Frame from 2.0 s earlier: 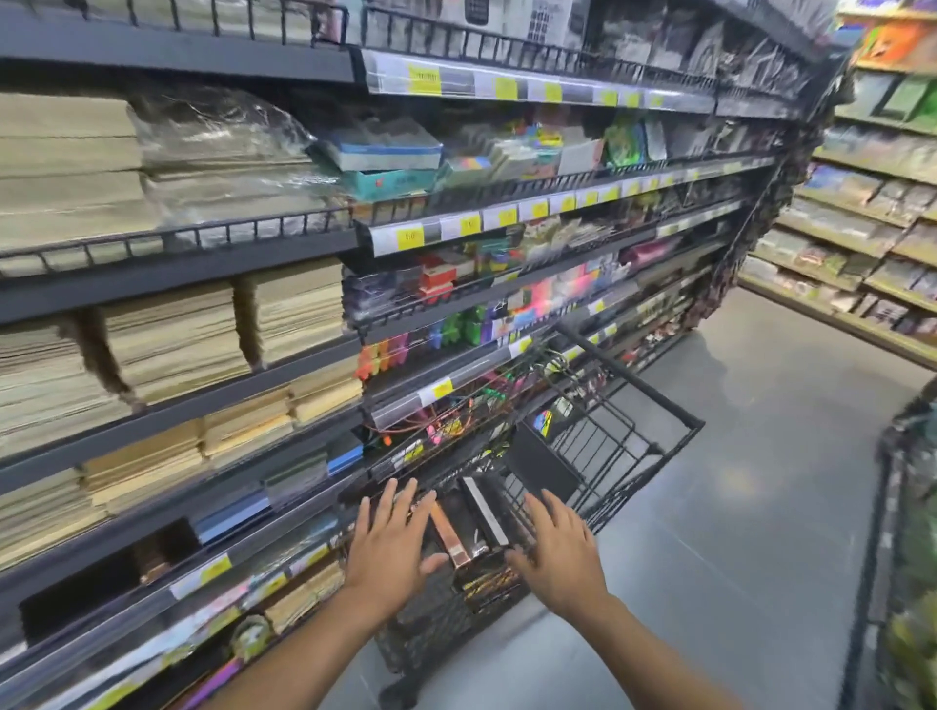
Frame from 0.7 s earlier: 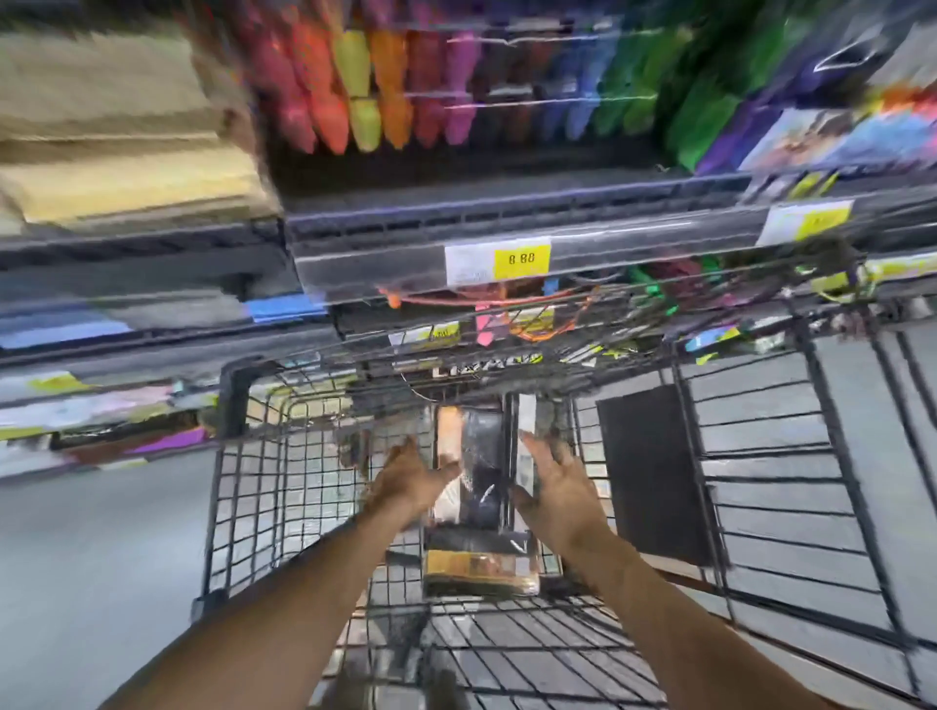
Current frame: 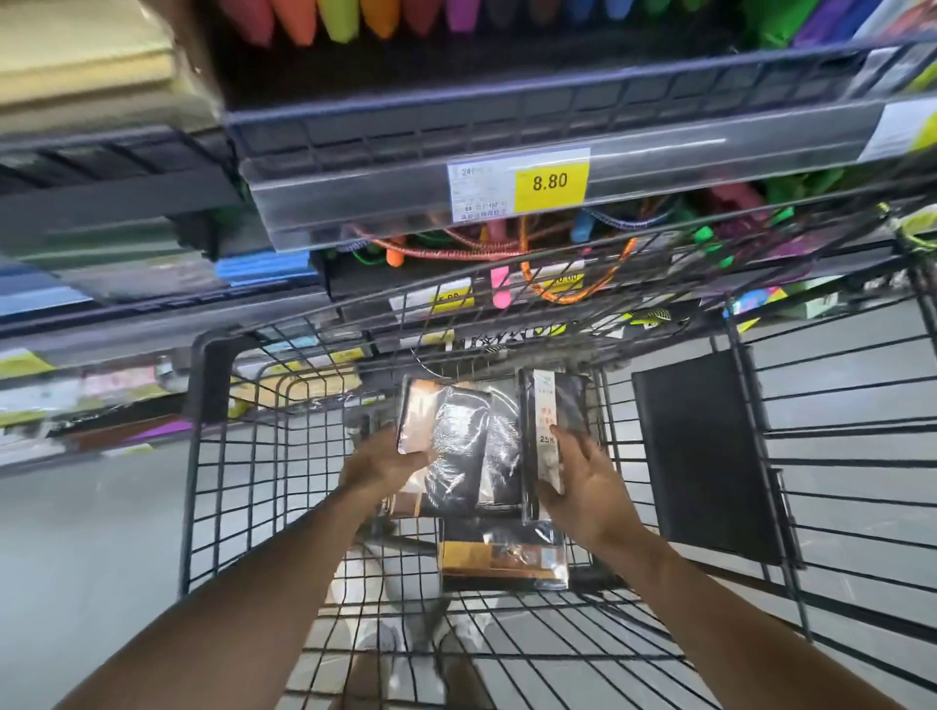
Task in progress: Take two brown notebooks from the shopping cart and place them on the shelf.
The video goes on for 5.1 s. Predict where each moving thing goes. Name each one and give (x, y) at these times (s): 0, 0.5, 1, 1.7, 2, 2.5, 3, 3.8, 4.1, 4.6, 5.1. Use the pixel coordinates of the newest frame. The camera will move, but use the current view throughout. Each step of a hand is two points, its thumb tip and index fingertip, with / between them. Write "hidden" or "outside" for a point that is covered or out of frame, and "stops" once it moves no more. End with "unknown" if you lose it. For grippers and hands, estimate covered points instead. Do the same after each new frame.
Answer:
black notebook with orange-brown band: (442, 448) (361, 465) (361, 471) (363, 469) (364, 470) (361, 473) (287, 474) hidden hidden hidden hidden
black notebook with orange-brown band: (502, 451) (502, 451) (450, 435) (429, 449) (424, 452) (451, 460) (502, 487) hidden hidden hidden hidden
left hand: (443, 449)/(414, 434) (363, 470)/(355, 458) (363, 474)/(355, 459) (369, 483)/(355, 463) (355, 513)/(365, 475) (345, 508)/(345, 465) (258, 552)/(278, 451) unknown
right hand: (530, 473)/(552, 424) (499, 480)/(482, 429) (452, 498)/(424, 440) (454, 458)/(475, 435) (437, 491)/(458, 454) (468, 501)/(497, 454) (543, 550)/(531, 429) unknown

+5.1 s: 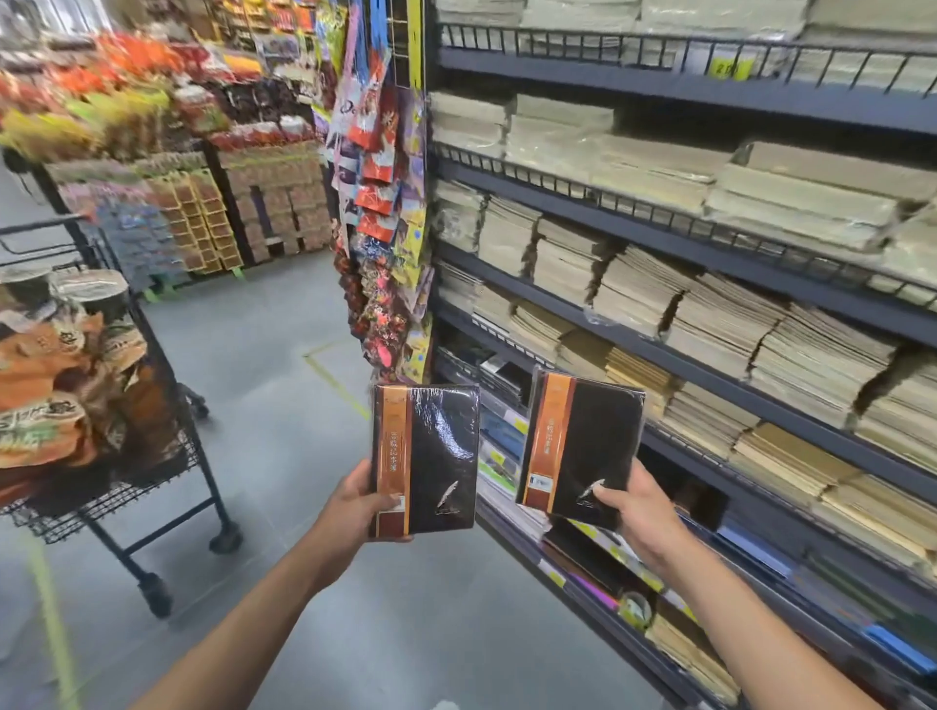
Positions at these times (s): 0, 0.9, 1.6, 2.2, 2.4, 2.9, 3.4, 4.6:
black notebook with orange-brown band: (426, 460) (507, 344) (510, 371) (507, 424) (507, 426) (499, 424) (499, 427) (549, 426)
black notebook with orange-brown band: (583, 448) (627, 388) (598, 420) (571, 456) (567, 455) (575, 416) (575, 415) hidden
left hand: (394, 501)/(407, 457) (473, 376)/(490, 346) (490, 392)/(501, 372) (494, 438)/(504, 419) (496, 438)/(503, 420) (488, 432)/(497, 421) (488, 434)/(497, 426) (544, 407)/(540, 416)
right hand: (591, 490)/(591, 446) (624, 421)/(636, 386) (590, 445)/(602, 421) (565, 474)/(577, 454) (567, 473)/(575, 454) (586, 420)/(584, 420) (580, 418)/(583, 415) (605, 425)/(622, 438)

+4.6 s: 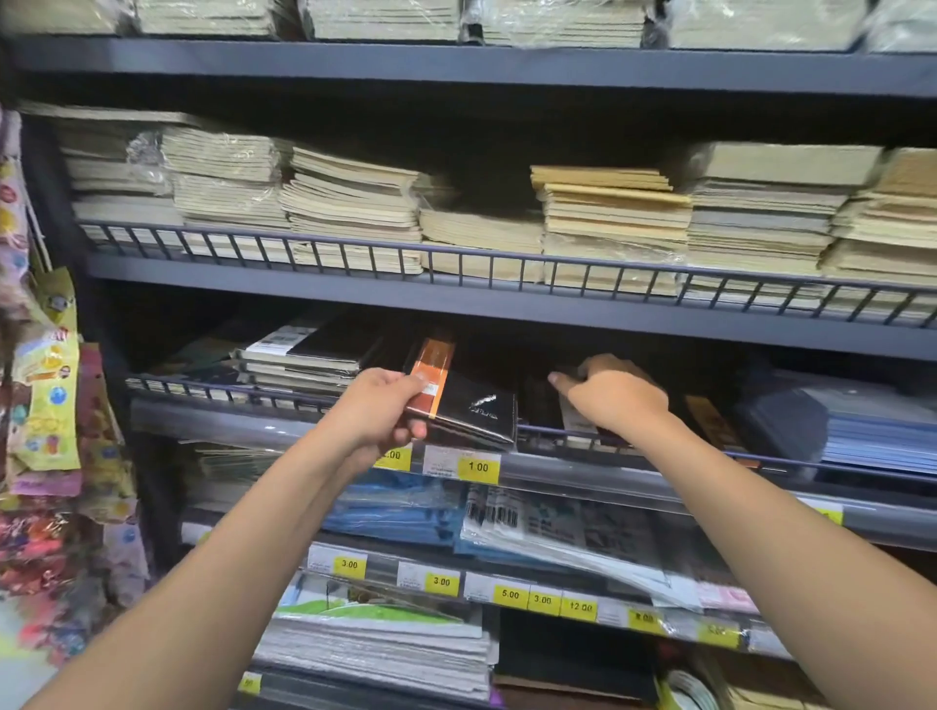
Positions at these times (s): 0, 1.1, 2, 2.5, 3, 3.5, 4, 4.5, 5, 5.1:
black notebook with orange-brown band: (461, 398) (471, 390) (483, 528) stops
left hand: (427, 375)/(427, 395) (438, 377)/(425, 377) (465, 389)/(435, 372) (560, 175)/(491, 163) unknown
right hand: (551, 369)/(581, 388) (569, 393)/(596, 385) (601, 417)/(627, 395) (851, 190)/(817, 173) unknown

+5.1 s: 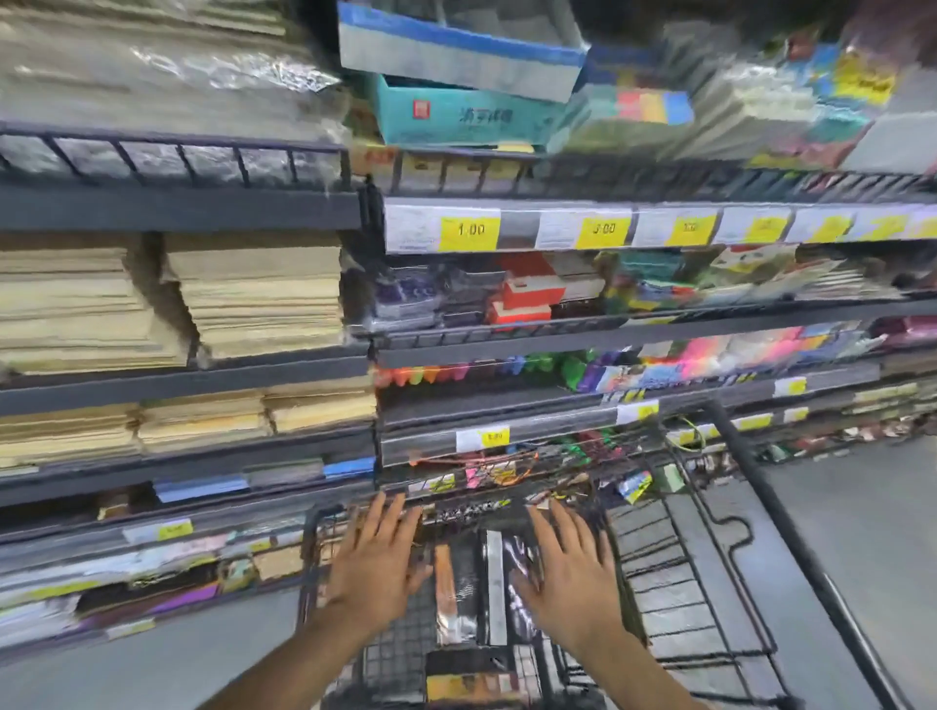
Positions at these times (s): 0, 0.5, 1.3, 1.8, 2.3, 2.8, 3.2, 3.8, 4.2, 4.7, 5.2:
black notebook with orange-brown band: (458, 590) (458, 590) (450, 593) (382, 587) (362, 595) (364, 596) (364, 595) (365, 596) (369, 595) (412, 577) (417, 571)
black notebook with orange-brown band: hidden hidden hidden (455, 578) (455, 578) (455, 578) (456, 578) (460, 574) (467, 569) (458, 562) (468, 547)
left hand: (432, 574)/(408, 537) (444, 578)/(420, 542) (441, 589)/(413, 575) (371, 584)/(359, 582) (355, 596)/(341, 591) (358, 595)/(346, 590) (359, 595)/(348, 586) (359, 595)/(348, 588) (365, 594)/(355, 591) (409, 579)/(404, 558) (418, 582)/(414, 546)
right hand: (513, 564)/(534, 500) (488, 572)/(499, 525) (491, 572)/(506, 535) (465, 606)/(458, 575) (444, 631)/(443, 590) (442, 606)/(464, 563) (430, 617)/(466, 566) (458, 616)/(444, 562) (458, 603)/(455, 583) (464, 589)/(475, 529) (465, 570)/(450, 542)

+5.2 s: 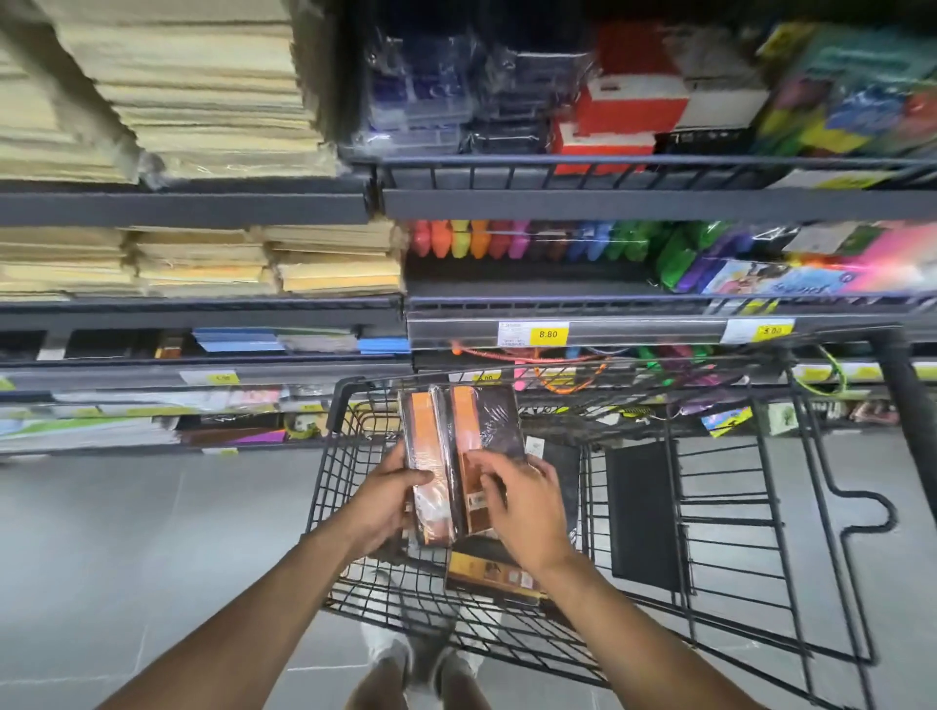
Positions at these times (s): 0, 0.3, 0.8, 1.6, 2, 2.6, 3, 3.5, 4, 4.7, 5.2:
black notebook with orange-brown band: (432, 466) (413, 467) (318, 481) outside outside outside outside outside outside outside outside
black notebook with orange-brown band: (489, 454) (478, 455) (399, 466) outside outside outside outside outside outside outside outside
left hand: (430, 478)/(433, 439) (413, 480)/(408, 439) (311, 519)/(322, 443) outside outside outside outside outside outside outside outside
right hand: (483, 477)/(470, 445) (457, 492)/(460, 441) (365, 517)/(457, 386) outside outside outside outside outside outside outside outside

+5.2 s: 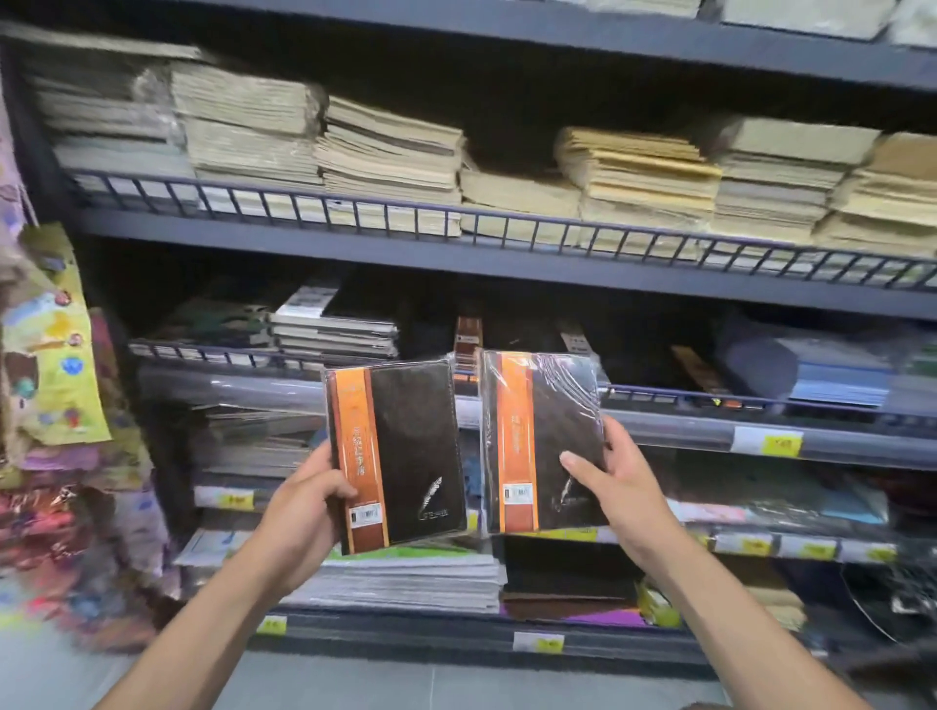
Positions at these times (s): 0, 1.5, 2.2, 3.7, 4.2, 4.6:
black notebook with orange-brown band: (397, 455) (357, 472) (399, 418) (499, 324) stops
black notebook with orange-brown band: (543, 442) (504, 340) (509, 346) stops
left hand: (349, 499)/(375, 437) (310, 505)/(337, 460) (342, 420)/(367, 405) (462, 305)/(449, 323) (468, 303)/(448, 316) (488, 340)/(455, 340)
right hand: (562, 454)/(573, 411) (505, 319)/(534, 334) (528, 315)/(544, 310) (603, 406)/(594, 397) (592, 404)/(583, 396) (572, 384)/(563, 382)

